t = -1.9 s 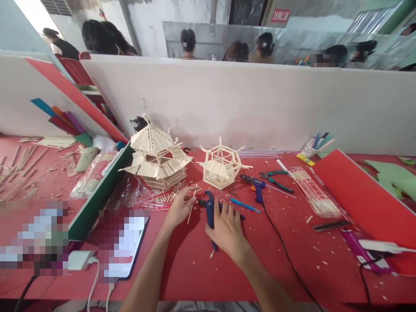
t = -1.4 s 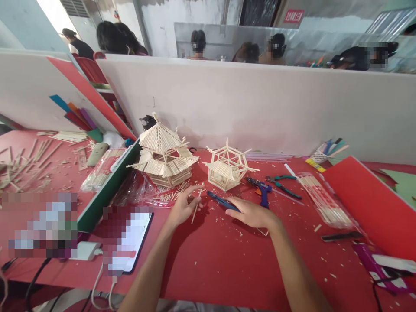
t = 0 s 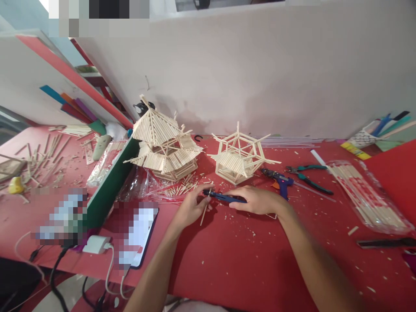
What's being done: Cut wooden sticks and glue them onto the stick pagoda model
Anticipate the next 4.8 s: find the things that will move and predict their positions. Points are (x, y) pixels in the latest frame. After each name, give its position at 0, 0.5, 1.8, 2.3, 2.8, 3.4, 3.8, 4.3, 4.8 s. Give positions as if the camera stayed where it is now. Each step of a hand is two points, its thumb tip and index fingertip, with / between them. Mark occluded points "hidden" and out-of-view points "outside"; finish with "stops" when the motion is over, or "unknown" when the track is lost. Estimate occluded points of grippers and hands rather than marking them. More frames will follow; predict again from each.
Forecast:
blue-handled cutter: (225, 198) (225, 197) (224, 197) (223, 197) (221, 204) (224, 210) (226, 207) (236, 204) (231, 215)
long wooden stick: (205, 211) (205, 210) (203, 209) (203, 209) (200, 210) (203, 211) (203, 211) (198, 204) (197, 204)
left hand: (212, 197)/(214, 186) (212, 196)/(214, 186) (211, 196)/(212, 185) (210, 196)/(212, 186) (208, 200)/(216, 188) (212, 205)/(222, 195) (213, 205)/(224, 195) (205, 188)/(212, 183) (215, 176)/(216, 173)
right hand: (231, 205)/(225, 202) (231, 204)/(223, 201) (230, 204)/(225, 204) (229, 204)/(224, 202) (224, 211)/(225, 204) (227, 215)/(232, 215) (231, 214)/(235, 213) (239, 212)/(247, 207) (227, 219)/(241, 205)

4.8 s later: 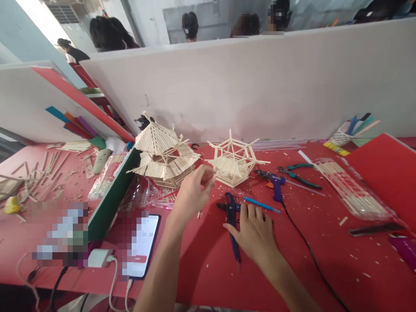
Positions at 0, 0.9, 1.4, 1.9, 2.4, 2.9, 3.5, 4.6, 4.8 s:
short wooden stick piece: (213, 175) (222, 153) stops
left hand: (214, 179)/(215, 176) (215, 155)/(221, 153) (216, 162)/(223, 158) (219, 165)/(222, 162) stops
right hand: (229, 221)/(241, 207) (230, 150)/(226, 151) (230, 152)/(225, 154) (230, 153)/(223, 155) (229, 154)/(222, 155) (230, 153)/(222, 153) stops

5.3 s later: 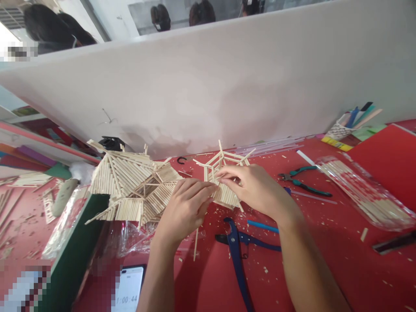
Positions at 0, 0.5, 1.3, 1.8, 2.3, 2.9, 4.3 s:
left hand: (209, 197)/(218, 190) (210, 197)/(218, 190) (210, 197)/(217, 190) (209, 196)/(217, 190) (207, 197)/(218, 192) (208, 196)/(218, 196) (213, 189)/(212, 189)
right hand: (224, 179)/(212, 175) (223, 180)/(213, 176) (223, 180)/(212, 175) (222, 179)/(212, 175) (221, 181)/(211, 177) (216, 186)/(212, 178) (217, 190)/(216, 185)

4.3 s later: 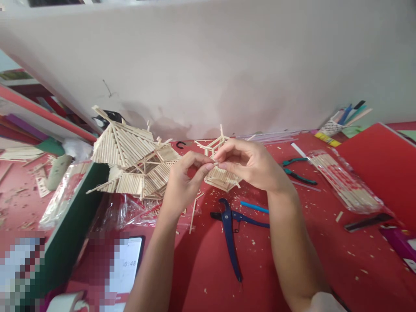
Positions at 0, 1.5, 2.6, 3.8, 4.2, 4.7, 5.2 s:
short wooden stick piece: (215, 164) (218, 165) (220, 166) hidden hidden hidden (231, 187)
left hand: (214, 165)/(212, 165) (213, 168)/(215, 168) (215, 168)/(217, 170) (233, 205)/(237, 194) (244, 209)/(238, 185) (220, 217)/(228, 234) (237, 188)/(239, 189)
right hand: (218, 164)/(216, 159) (220, 162)/(221, 161) (222, 159)/(223, 160) (269, 161)/(259, 163) (275, 164)/(263, 166) (273, 170)/(259, 171) (268, 174)/(256, 174)

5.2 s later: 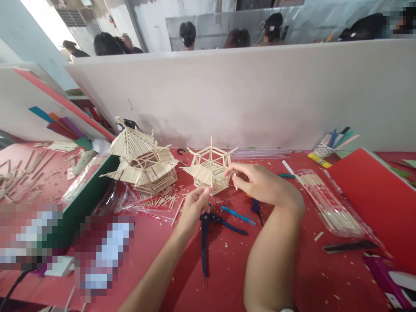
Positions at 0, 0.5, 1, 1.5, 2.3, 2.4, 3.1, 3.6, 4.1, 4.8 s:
short wooden stick piece: (210, 190) (211, 194) (198, 195) (187, 196) (187, 196) (187, 196) hidden hidden hidden hidden
left hand: (210, 188)/(216, 192) (212, 192)/(208, 201) (184, 196)/(184, 205) (173, 204)/(174, 205) (159, 201)/(167, 194) (161, 200)/(167, 193) (178, 204)/(192, 188) (199, 185)/(196, 180) (203, 185)/(197, 170) (198, 188)/(198, 173)
right hand: (234, 179)/(226, 179) (234, 179)/(226, 178) (234, 179)/(226, 178) (234, 180)/(227, 180) (234, 180)/(227, 180) (234, 180)/(227, 180) (231, 179)/(225, 176) (224, 172)/(218, 164) (213, 167)/(214, 171) (203, 174)/(201, 177)

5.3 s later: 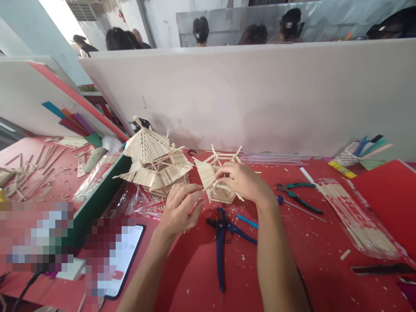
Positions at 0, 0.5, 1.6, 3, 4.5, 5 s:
left hand: (201, 200)/(205, 195) (208, 191)/(218, 187) (178, 203)/(178, 203) (172, 203)/(169, 206) (175, 203)/(173, 206) (177, 200)/(170, 210)
right hand: (218, 179)/(216, 182) (221, 177)/(216, 182) (225, 178)/(222, 182) (228, 177)/(225, 181) stops

